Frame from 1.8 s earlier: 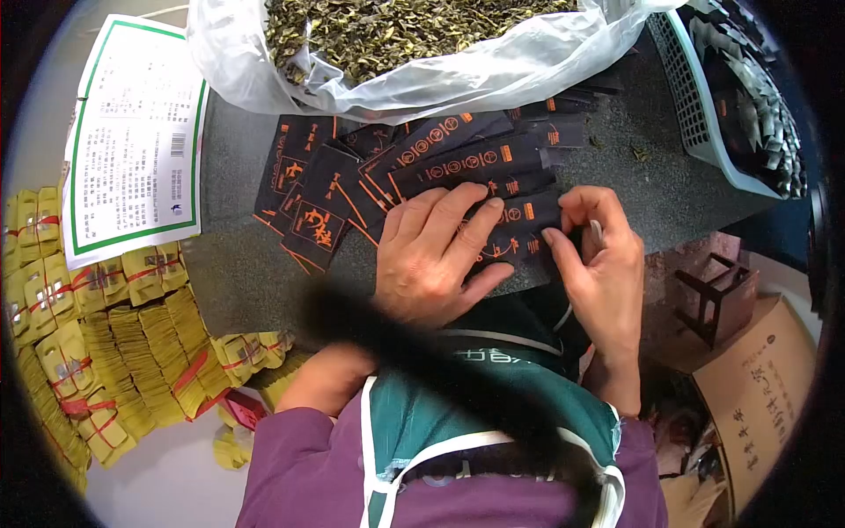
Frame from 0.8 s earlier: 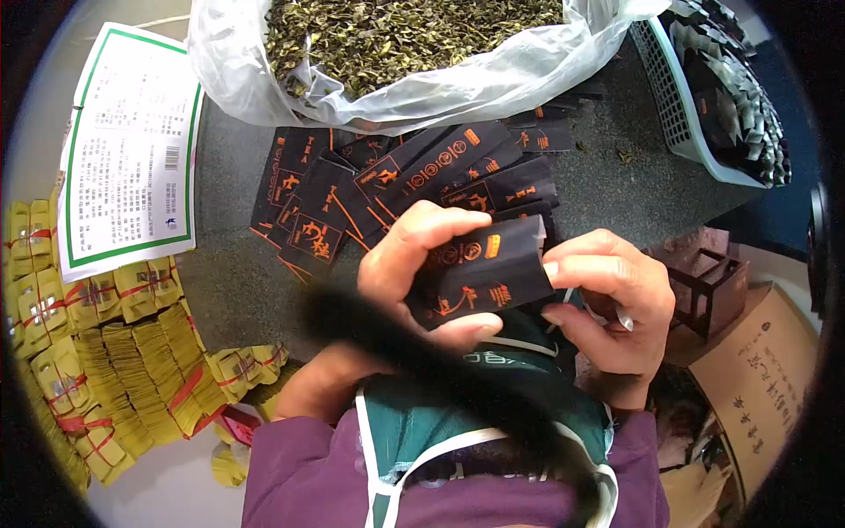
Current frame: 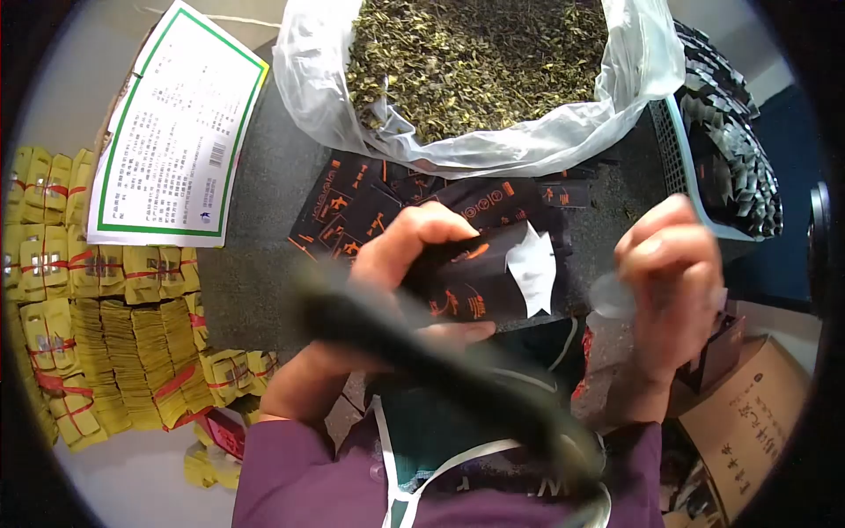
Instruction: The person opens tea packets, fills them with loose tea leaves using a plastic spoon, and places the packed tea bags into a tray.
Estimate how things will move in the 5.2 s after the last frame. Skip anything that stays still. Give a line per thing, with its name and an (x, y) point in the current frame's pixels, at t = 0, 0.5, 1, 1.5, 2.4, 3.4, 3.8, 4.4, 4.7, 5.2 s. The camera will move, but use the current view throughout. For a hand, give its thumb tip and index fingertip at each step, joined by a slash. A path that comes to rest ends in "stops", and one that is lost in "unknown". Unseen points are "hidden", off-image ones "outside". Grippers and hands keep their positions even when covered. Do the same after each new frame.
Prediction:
clear plastic spoon: (627, 293) (559, 230) (557, 62) (502, 32) outside outside outside outside outside outside
black tea packet with orange print: (481, 277) (467, 239) (447, 100) (392, 15) (401, 21) (343, 2) (365, 6) (379, 17) (373, 10) (392, 14)
left hand: (483, 335)/(469, 232) (472, 283)/(446, 193) (469, 141)/(427, 65) (408, 42)/outside (423, 46)/(381, 15) (370, 19)/outside (388, 29)/(356, 3) (405, 38)/(372, 10) (396, 35)/(367, 5) (413, 47)/outside
right hand: (705, 282)/(632, 255) (602, 217)/(559, 207) outside/(541, 62) outside/(513, 12) outside outside outside outside unknown

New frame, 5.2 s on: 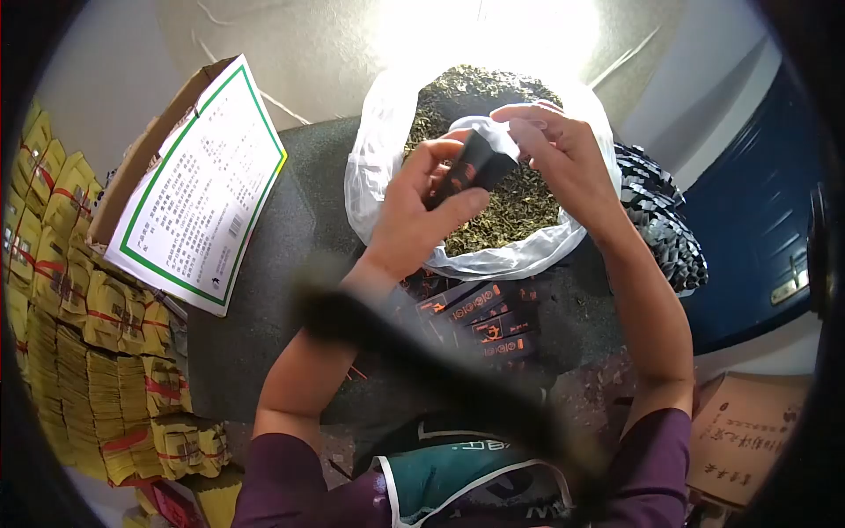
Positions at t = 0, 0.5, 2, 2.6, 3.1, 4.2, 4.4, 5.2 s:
clear plastic spoon: (503, 127) (518, 100) hidden (658, 354) (591, 349) (533, 308) (533, 279) (559, 166)
black tea packet with orange print: (469, 169) (472, 165) (682, 287) hidden hidden hidden hidden hidden
black tea packet with orange print: (502, 351) (502, 351) (502, 351) (502, 351) (508, 359) (477, 336) (468, 312) (486, 188)
left hand: (485, 197)/(467, 149) (481, 194)/(468, 159) (658, 284)/(677, 281) (530, 342)/(543, 314) (506, 375)/(515, 344) (482, 321)/(458, 309) (492, 346)/(459, 282) (507, 207)/(481, 169)
right hand: (515, 124)/(499, 120) (547, 107)/(527, 95) (684, 306)/(688, 300) (675, 324)/(669, 309) (624, 313)/(599, 316) (555, 271)/(535, 303) (562, 239)/(540, 271) (574, 134)/(558, 158)

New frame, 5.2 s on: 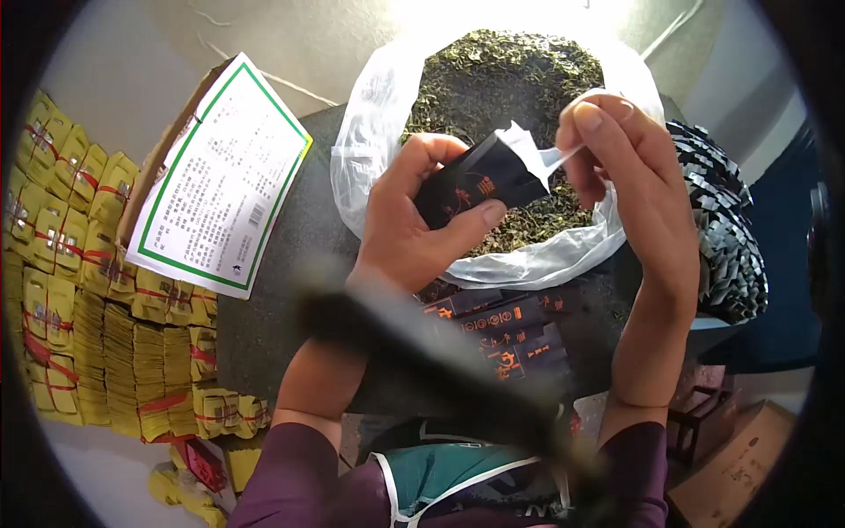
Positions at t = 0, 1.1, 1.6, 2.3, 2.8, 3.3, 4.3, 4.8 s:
clear plastic spoon: (562, 156) (496, 173) (522, 140) (518, 163) (517, 153) (572, 165) (546, 128) (526, 156)
black tea packet with orange print: (478, 182) (420, 167) (436, 164) (466, 183) (465, 177) (452, 169) (451, 167) (459, 175)
left hand: (498, 210)/(465, 159) (445, 191)/(408, 143) (457, 188)/(426, 152) (474, 207)/(453, 166) (484, 207)/(455, 165) (478, 195)/(444, 150) (465, 192)/(438, 154) (471, 200)/(443, 158)
right hand: (581, 106)/(563, 143) (499, 164)/(505, 175) (541, 116)/(531, 132) (525, 148)/(521, 159) (547, 156)/(530, 145) (579, 130)/(583, 146) (574, 105)/(557, 124) (545, 142)/(532, 151)

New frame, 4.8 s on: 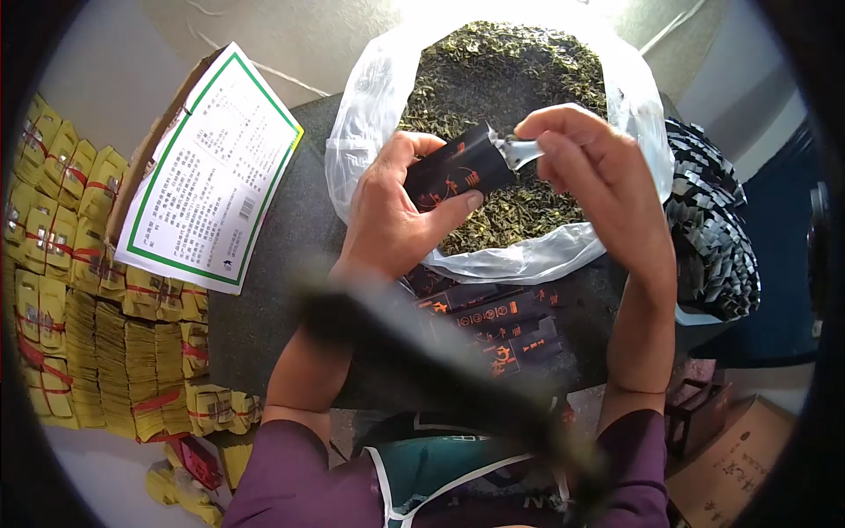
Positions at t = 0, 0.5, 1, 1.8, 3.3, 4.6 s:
clear plastic spoon: (528, 152) (552, 109) (562, 127) (563, 119) (627, 343) hidden
black tea packet with orange print: (458, 169) (450, 162) (441, 155) (453, 157) (579, 295) (738, 321)
left hand: (470, 194)/(441, 151) (467, 192)/(443, 149) (459, 182)/(432, 141) (465, 199)/(446, 144) (563, 335)/(565, 242) (726, 314)/(757, 315)
right hand: (548, 138)/(533, 146) (586, 124)/(570, 101) (580, 106)/(560, 105) (564, 117)/(553, 91) (585, 356)/(610, 326) (725, 328)/(736, 317)

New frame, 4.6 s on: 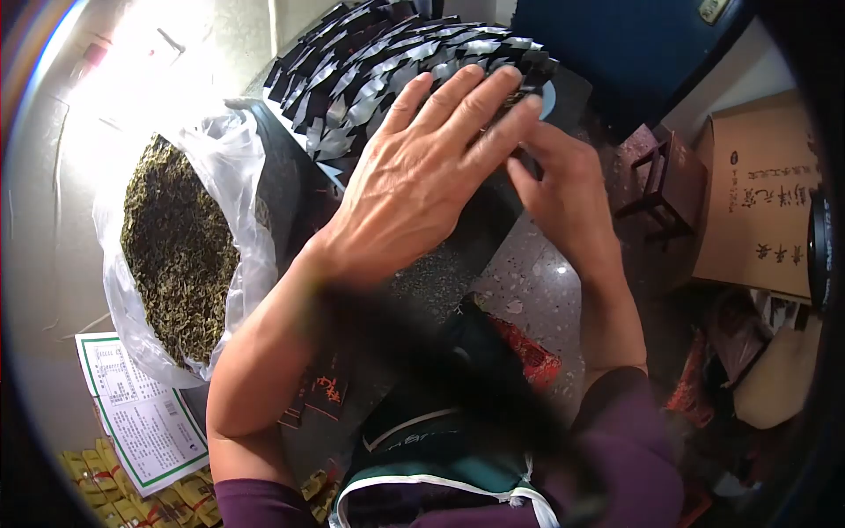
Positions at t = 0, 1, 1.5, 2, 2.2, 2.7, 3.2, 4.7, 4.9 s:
clear plastic spoon: hidden hidden hidden hidden hidden (380, 408) (347, 406) (257, 437) (230, 438)
black tea packet with orange print: (294, 366) (294, 366) (294, 366) (294, 366) (294, 366) (290, 356) (290, 360) (274, 429) (262, 415)
left hand: (465, 153)/(521, 96) (458, 507)/(460, 487) outside outside (425, 484)/(410, 475) (303, 392)/(253, 363) (278, 388)/(261, 380) (269, 477)/(235, 442) (254, 461)/(221, 422)
right hand: (506, 157)/(508, 127) (536, 184)/(538, 144) (453, 272)/(448, 251) (450, 267)/(447, 246) (455, 268)/(447, 253) (364, 410)/(348, 400) (338, 409)/(317, 395) (240, 422)/(255, 432) (225, 438)/(236, 436)

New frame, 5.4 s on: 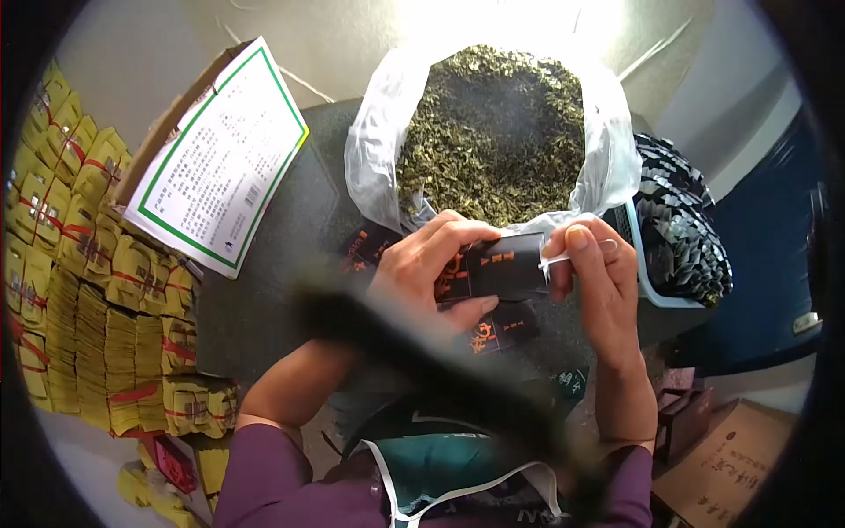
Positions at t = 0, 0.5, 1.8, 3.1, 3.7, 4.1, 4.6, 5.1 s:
clear plastic spoon: (556, 260) (584, 225) (529, 159) (504, 136) (529, 106) (500, 130) (537, 107) (486, 133)
black tea packet with orange print: (486, 269) (514, 229) (456, 149) (457, 155) (444, 141) (436, 131) (449, 143) (462, 156)
left hand: (485, 300)/(495, 234) (519, 253)/(516, 198) (461, 169)/(437, 133) (462, 175)/(435, 139) unknown
right hand: (576, 225)/(547, 252) (599, 190)/(575, 218) (532, 142)/(545, 146) (514, 108)/(507, 131) (548, 94)/(535, 101) (504, 118)/(494, 132) (557, 85)/(545, 101) (485, 117)/(483, 142)

